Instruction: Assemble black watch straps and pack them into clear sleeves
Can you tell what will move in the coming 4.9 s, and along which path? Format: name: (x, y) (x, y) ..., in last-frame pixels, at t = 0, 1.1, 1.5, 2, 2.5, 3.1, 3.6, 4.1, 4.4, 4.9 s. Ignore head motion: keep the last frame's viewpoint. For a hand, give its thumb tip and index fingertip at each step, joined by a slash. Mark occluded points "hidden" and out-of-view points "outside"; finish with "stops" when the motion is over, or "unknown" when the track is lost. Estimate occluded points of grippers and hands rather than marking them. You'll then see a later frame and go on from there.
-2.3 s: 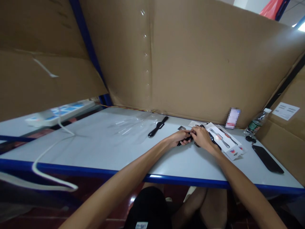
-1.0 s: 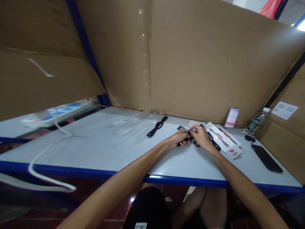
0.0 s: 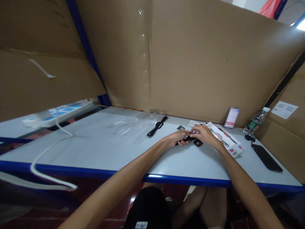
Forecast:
black strap-shaped handle: (189, 137) (189, 131) (190, 130) (190, 130) (190, 129) (208, 126) (217, 134) (213, 136) (206, 130) (206, 130)
black strap-shaped handle: (157, 126) (157, 126) (157, 126) (157, 126) (157, 126) (157, 126) (157, 126) (157, 126) (158, 126) (163, 125)
left hand: (192, 135)/(193, 137) (189, 127)/(190, 133) (188, 125)/(189, 131) (189, 125)/(190, 131) (189, 127)/(192, 131) (181, 122)/(181, 124) (195, 138)/(198, 132) (187, 128)/(187, 126) (162, 125)/(162, 124) (164, 126)/(166, 124)
right hand: (191, 135)/(191, 134) (191, 129)/(193, 128) (190, 129)/(194, 131) (191, 130)/(194, 132) (195, 122)/(195, 129) (207, 122)/(208, 124) (212, 131)/(215, 132) (213, 131)/(214, 131) (200, 134)/(201, 133) (198, 133)/(195, 134)

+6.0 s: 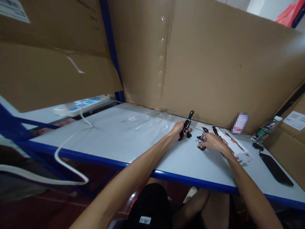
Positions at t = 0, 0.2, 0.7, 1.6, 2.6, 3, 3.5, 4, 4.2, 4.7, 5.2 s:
black strap-shaped handle: (187, 125) (187, 124) (188, 125) (188, 126) (192, 129) (193, 129) (195, 129) stops
small square metal plate: (202, 147) (202, 147) (202, 147) (203, 148) (204, 129) (199, 134) (200, 133) (197, 130) stops
left hand: (186, 121)/(189, 124) (186, 120)/(189, 124) (187, 121)/(189, 124) (187, 121)/(189, 125) (191, 128)/(195, 129) (192, 127)/(195, 129) (195, 127)/(195, 130) (196, 126)/(198, 133) (197, 127)/(198, 133) (196, 131)/(196, 131) (195, 132)/(196, 132)
right hand: (199, 143)/(202, 139) (201, 136)/(202, 133) (202, 136)/(201, 137) (200, 148)/(204, 146) (204, 126)/(204, 129) (200, 130)/(201, 131) (201, 128)/(203, 132) (200, 129)/(201, 131) (201, 129)/(202, 131) (213, 131)/(211, 131) (212, 139)/(207, 141)

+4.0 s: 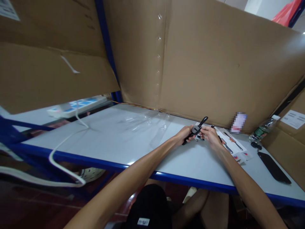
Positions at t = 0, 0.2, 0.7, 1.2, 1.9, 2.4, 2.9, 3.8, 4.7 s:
black strap-shaped handle: (195, 130) (196, 130) (194, 130) (193, 131) (193, 131) (194, 132) (194, 134) (194, 132) (195, 137)
small black cap piece: (200, 138) (200, 138) (200, 138) (200, 138) (201, 136) (203, 129) (196, 134) (195, 131) (198, 134)
left hand: (194, 125)/(197, 133) (195, 127)/(197, 133) (194, 131)/(194, 131) (193, 131)/(194, 132) (192, 127)/(193, 132) (193, 128)/(195, 133) (195, 132)/(195, 134) (195, 134)/(194, 133) (199, 137)/(196, 137)
right hand: (199, 129)/(200, 131) (199, 129)/(200, 131) (212, 130)/(210, 131) (210, 139)/(206, 140) (201, 138)/(200, 137) (203, 129)/(200, 129) (200, 134)/(194, 134) (207, 139)/(206, 139) (200, 130)/(200, 131)

